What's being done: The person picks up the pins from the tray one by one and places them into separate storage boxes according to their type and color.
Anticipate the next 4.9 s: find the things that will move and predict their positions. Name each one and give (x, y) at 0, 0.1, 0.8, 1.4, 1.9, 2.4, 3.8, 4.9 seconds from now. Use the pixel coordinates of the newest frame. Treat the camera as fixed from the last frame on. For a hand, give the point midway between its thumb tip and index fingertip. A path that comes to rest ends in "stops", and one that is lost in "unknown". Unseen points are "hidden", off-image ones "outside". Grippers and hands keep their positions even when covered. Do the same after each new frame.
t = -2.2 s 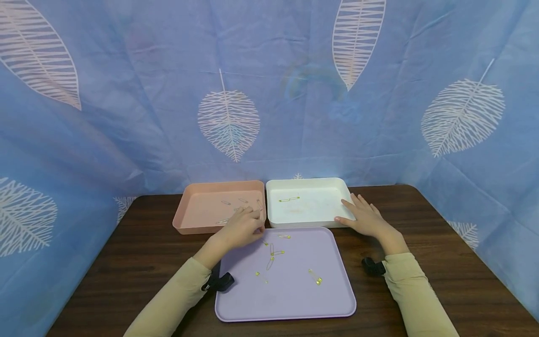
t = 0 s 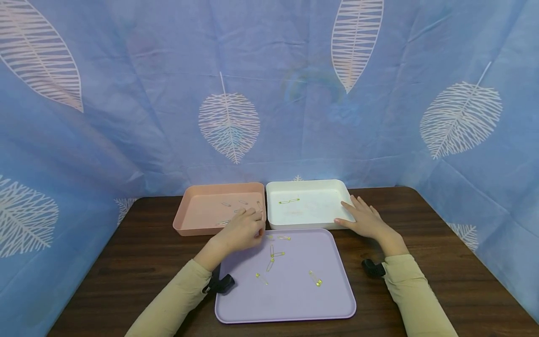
gold safety pin: (270, 239) (270, 237) hidden hidden hidden (302, 203) (297, 208) (297, 208)
left hand: (265, 236) (265, 234) (273, 219) (286, 207) (297, 203) (302, 201) (298, 200) (280, 224)

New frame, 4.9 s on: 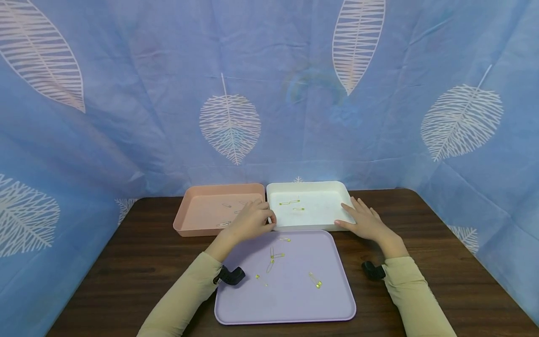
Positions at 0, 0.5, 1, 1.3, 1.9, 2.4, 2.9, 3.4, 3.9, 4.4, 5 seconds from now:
gold safety pin: (272, 253) (272, 253) (272, 253) (272, 253) (273, 252) (275, 247) (279, 235) (285, 221) (288, 207) hidden hidden
left hand: (280, 225) (278, 242) (277, 250) (273, 251) (271, 252) (274, 245) (279, 233) (287, 218) (292, 207) stops

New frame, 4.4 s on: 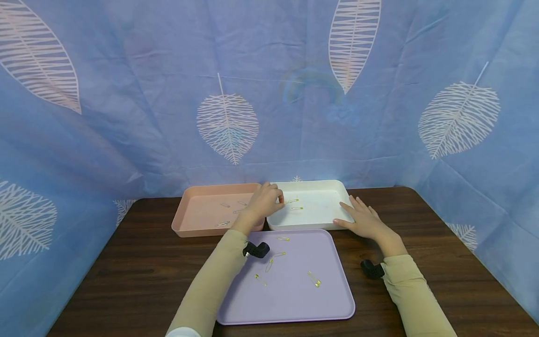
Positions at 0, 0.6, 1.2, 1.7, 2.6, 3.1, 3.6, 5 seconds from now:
gold safety pin: (284, 239) (284, 239) (284, 239) (284, 239) (284, 239) (284, 239) (284, 239) (283, 250)
left hand: (289, 205) (288, 206) (288, 207) (285, 209) (280, 227) (284, 237) (285, 240) (282, 244)

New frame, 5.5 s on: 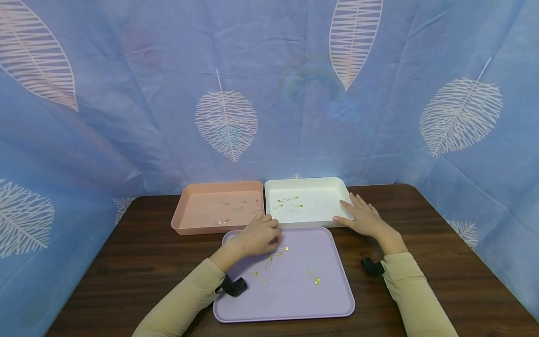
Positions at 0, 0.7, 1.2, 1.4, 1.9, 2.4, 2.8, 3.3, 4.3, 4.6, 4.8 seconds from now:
gold safety pin: (283, 248) (283, 246) (283, 235) (284, 229) (295, 217) (304, 206) (308, 199) stops
left hand: (282, 243) (281, 244) (281, 234) (283, 229) (293, 217) (303, 206) (308, 199) (313, 196) stops

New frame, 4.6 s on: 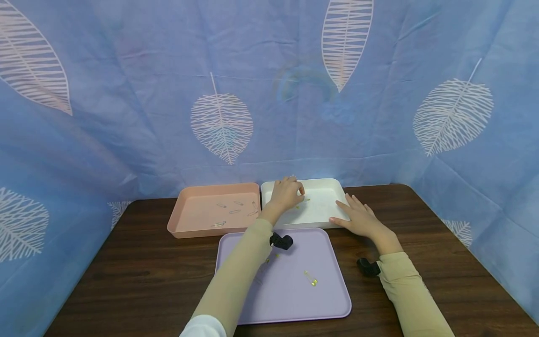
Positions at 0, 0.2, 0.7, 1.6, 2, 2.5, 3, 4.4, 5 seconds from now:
gold safety pin: (274, 255) (274, 255) (274, 255) (274, 255) (274, 255) (274, 255) (274, 255) (275, 252) (279, 235)
left hand: (309, 196) (307, 196) (295, 198) (277, 218) (273, 229) (275, 247) (274, 256) (273, 252) (278, 236)

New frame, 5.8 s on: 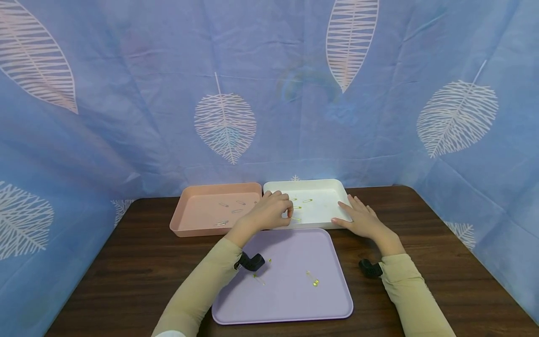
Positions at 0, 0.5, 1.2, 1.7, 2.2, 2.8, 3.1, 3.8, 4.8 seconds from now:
gold safety pin: (296, 219) (305, 211) (312, 203) (315, 201) (313, 206) (311, 212) stops
left hand: (295, 218) (304, 209) (313, 202) (316, 202) (316, 201) (316, 200) (313, 202) (296, 210) (271, 233)

